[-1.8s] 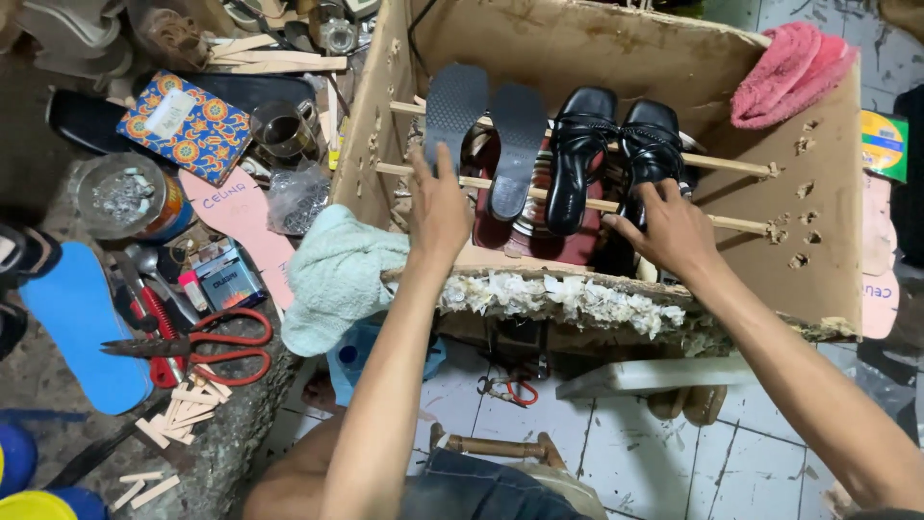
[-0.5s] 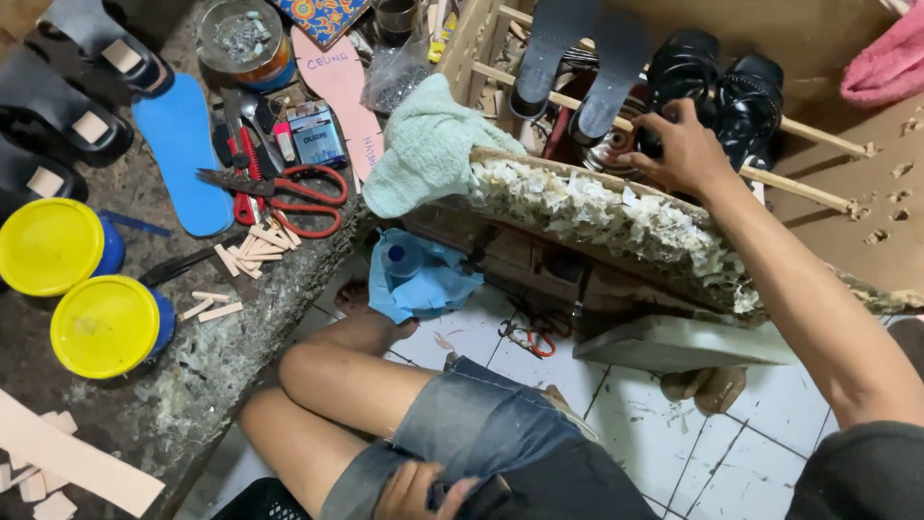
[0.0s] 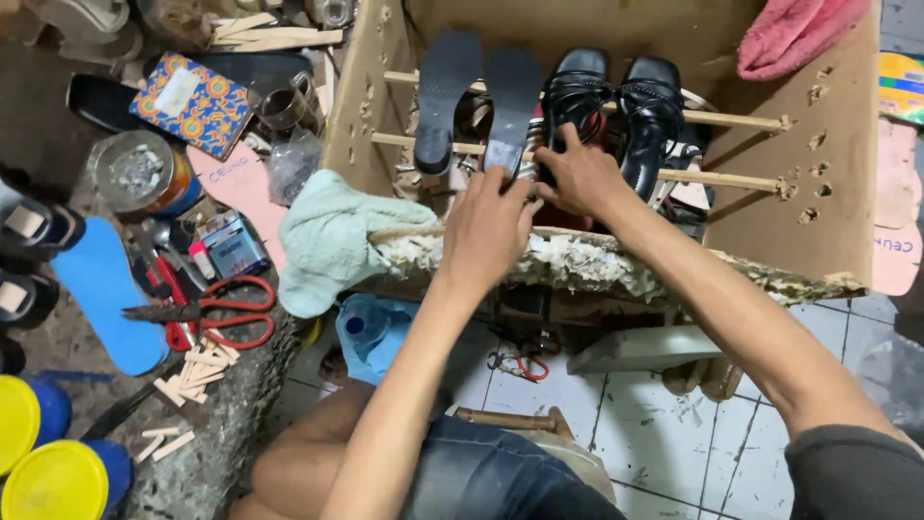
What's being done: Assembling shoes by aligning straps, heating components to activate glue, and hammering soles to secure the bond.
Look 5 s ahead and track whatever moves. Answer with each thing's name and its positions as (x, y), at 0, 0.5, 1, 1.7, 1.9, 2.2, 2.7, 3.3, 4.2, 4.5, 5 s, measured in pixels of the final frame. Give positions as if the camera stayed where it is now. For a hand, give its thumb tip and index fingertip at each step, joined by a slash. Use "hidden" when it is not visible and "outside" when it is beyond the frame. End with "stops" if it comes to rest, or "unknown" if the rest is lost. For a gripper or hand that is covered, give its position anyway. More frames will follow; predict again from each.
black strappy sandal: (573, 116) (571, 115) (562, 112) (570, 110) (570, 102) (572, 104) (577, 98) (342, 500) outside outside outside
black heeled outsole: (510, 113) (511, 119) (511, 110) (515, 109) (512, 102) (509, 99) (493, 114) (333, 253) hidden hidden hidden
cobbler's hammer: outside outside outside outside outside outside outside outside outside outside (485, 395)
left hand: (533, 210)/(526, 195) (512, 198)/(518, 166) (521, 163)/(522, 155) (507, 186)/(524, 151) (506, 178)/(510, 145) (508, 173)/(505, 131) (485, 214)/(487, 150) outside/(307, 490) outside outside outside
right hand: (531, 191)/(543, 162) (538, 176)/(547, 152) (535, 173)/(538, 144) (541, 183)/(545, 154) (542, 177)/(549, 150) (542, 177)/(550, 151) (537, 171)/(543, 136) outside/(322, 508) outside outside (416, 508)/(409, 473)

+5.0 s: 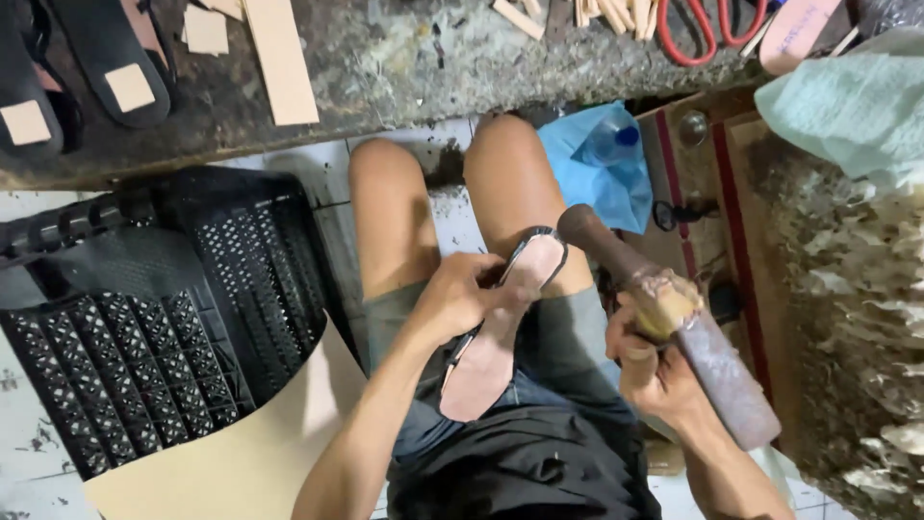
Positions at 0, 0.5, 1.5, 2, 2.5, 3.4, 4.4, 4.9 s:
black strappy sandal: (500, 325) (506, 335) (537, 339) (533, 343) (548, 352) (470, 296) (473, 296) (478, 294)
cobbler's hammer: (664, 321) (587, 282) (662, 302) (672, 342) (575, 360) (681, 300) (643, 350) (610, 370)
left hand: (531, 296)/(498, 297) (527, 299)/(518, 291) (536, 311)/(530, 300) (532, 315)/(524, 302) (544, 340)/(539, 308) (463, 317)/(439, 296) (452, 306)/(431, 293) (468, 308)/(446, 285)
right hand: (617, 338)/(619, 305) (588, 318)/(588, 307) (644, 310)/(615, 347) (627, 339)/(608, 369) (560, 373)/(576, 365) (639, 310)/(616, 343) (626, 365)/(604, 385) (585, 386)/(594, 379)

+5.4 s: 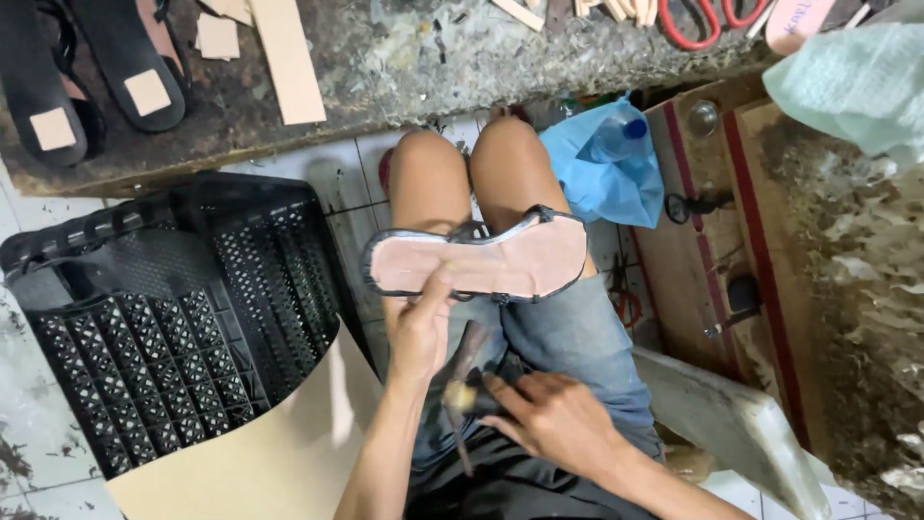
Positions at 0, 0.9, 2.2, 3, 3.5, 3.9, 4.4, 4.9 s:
black strappy sandal: (479, 260) (485, 258) (495, 252) (491, 250) (497, 248) (493, 244) stops
cobbler's hammer: (476, 397) (495, 401) stops
small beige filler strip: (518, 13) (512, 17) (470, 289) (477, 287) (480, 278) (474, 272) stops
small beige filler strip: hidden hidden hidden hidden outside (491, 106) (481, 245) (468, 256)
left hand: (446, 272)/(426, 245) (428, 266)/(414, 262) (453, 282)/(437, 256) (464, 285)/(435, 259) (456, 288)/(438, 256) (457, 282)/(429, 252) (451, 281)/(435, 245) (448, 277)/(438, 244)
right hand: (485, 424)/(492, 380) (534, 27)/(529, 12) (498, 286)/(498, 278) (493, 276)/(523, 261) (528, 52)/(527, 46) unknown

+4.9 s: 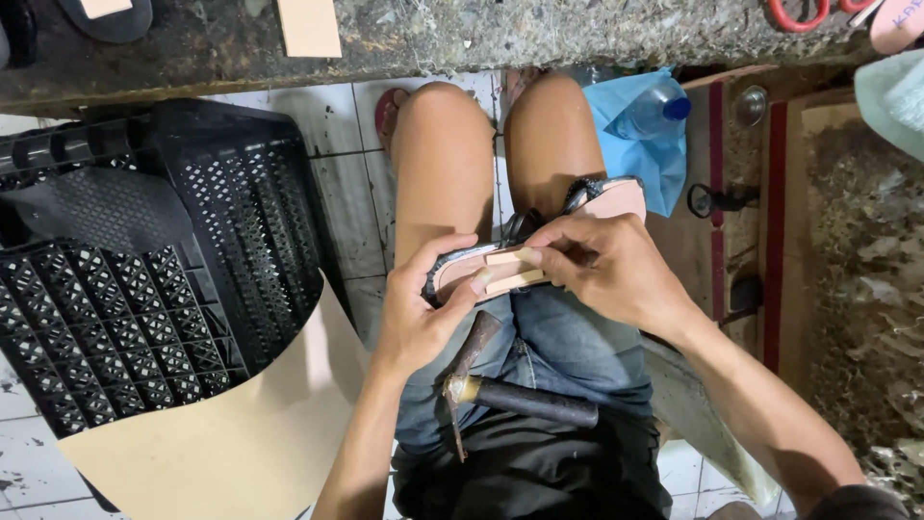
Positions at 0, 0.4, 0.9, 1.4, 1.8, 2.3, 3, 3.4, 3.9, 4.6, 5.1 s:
black strappy sandal: (534, 243) (532, 239) (532, 238) (535, 266) (572, 322) (631, 369) (693, 383) outside (835, 379) (548, 415) (560, 384)
black heeled outsole: hidden hidden hidden hidden hidden outside outside outside outside (672, 388) (679, 427)
small beige filler strip: (514, 282) (512, 282) (519, 278) (532, 300) (565, 353) (609, 369) (678, 369) outside (821, 351) (517, 391) (545, 380)
small beige filler strip: (508, 257) (512, 254) (517, 254) (524, 275) (572, 320) (643, 361) (690, 370) outside (841, 353) (546, 382) (574, 369)
left hand: (484, 279)/(473, 238) (503, 259)/(480, 244) (498, 258)/(478, 245) (510, 271)/(481, 240) (553, 300)/(527, 271) (652, 367)/(629, 348) (724, 354)/(696, 318) outside (894, 310)/(869, 269) (490, 309)/(522, 278) (513, 303)/(547, 268)
right hand: (529, 254)/(524, 249) (532, 255)/(536, 245) (530, 248)/(536, 230) (556, 280)/(558, 254) (604, 339)/(603, 312) (668, 385)/(664, 376) outside outside outside (640, 338)/(643, 287) (661, 392)/(664, 331)

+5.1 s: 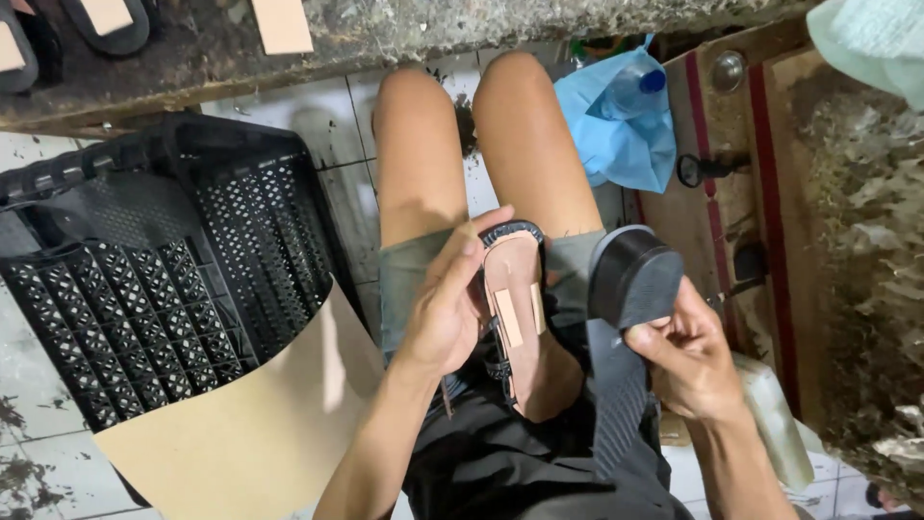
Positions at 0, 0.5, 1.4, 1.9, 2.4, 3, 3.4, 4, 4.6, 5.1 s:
black strappy sandal: (523, 321) (531, 326) (539, 342) (540, 340) (542, 348) (533, 356) (521, 365) (560, 249) (550, 258) (551, 256)
black heeled outsole: (627, 339) (558, 369) (580, 372) (584, 370) (591, 373) (582, 375) (565, 374) (593, 277) (569, 280) (571, 277)
left hand: (470, 243)/(505, 213) (496, 286)/(529, 267) (507, 296)/(548, 271) (508, 297)/(549, 271) (563, 368)/(555, 273) (574, 369)/(556, 295) (570, 377)/(541, 303) (512, 365)/(479, 292) (546, 328)/(532, 292) (548, 321)/(531, 303)
right hand: (631, 331)/(632, 273) (571, 376)/(591, 294) (575, 384)/(594, 301) (577, 382)/(600, 300) (580, 386)/(601, 305) (573, 393)/(588, 319) (556, 401)/(569, 326) (642, 292)/(630, 276) (580, 306)/(600, 291) (573, 298)/(591, 284)

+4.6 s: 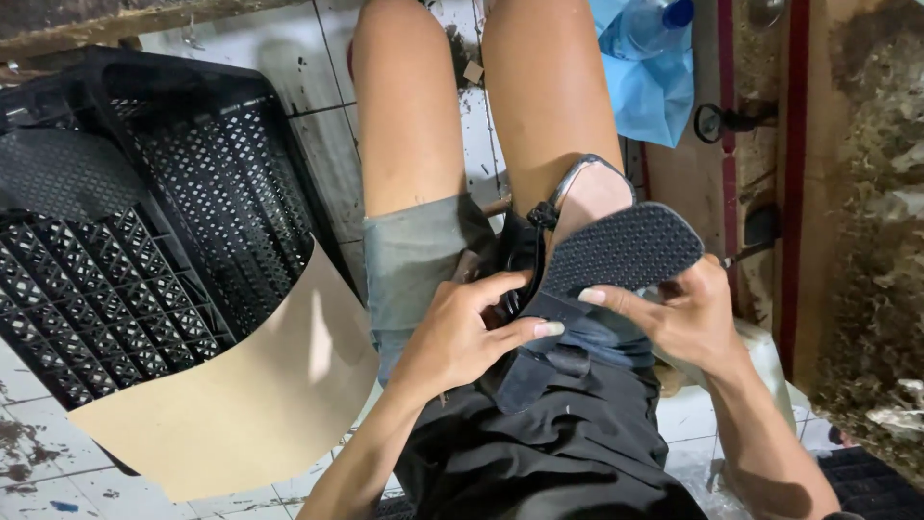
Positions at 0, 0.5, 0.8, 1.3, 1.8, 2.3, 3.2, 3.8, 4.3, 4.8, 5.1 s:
black strappy sandal: (556, 238) (557, 237) (557, 241) (561, 255) (547, 277) (530, 305) (523, 343) (520, 339) (515, 339) (513, 341) (493, 352)
black heeled outsole: (585, 282) (585, 281) (586, 286) (584, 296) (561, 326) (536, 368) (524, 377) (520, 374) (515, 375) (516, 377) (506, 357)
left hand: (550, 323)/(534, 277) (552, 313)/(532, 288) (552, 315)/(533, 300) (557, 327)/(524, 293) (538, 319)/(502, 338) (485, 340)/(477, 326) (471, 355)/(459, 370) (485, 347)/(454, 370) (484, 332)/(471, 316) (493, 329)/(499, 318) (473, 311)/(474, 332)
right hand: (588, 293)/(612, 278) (581, 286)/(603, 271) (602, 271)/(624, 251) (596, 289)/(613, 255) (571, 314)/(589, 288) (555, 353)/(572, 324) (578, 342)/(595, 346) (577, 329)/(596, 341) (567, 329)/(589, 338) (555, 318)/(543, 308) (533, 301)/(523, 273)

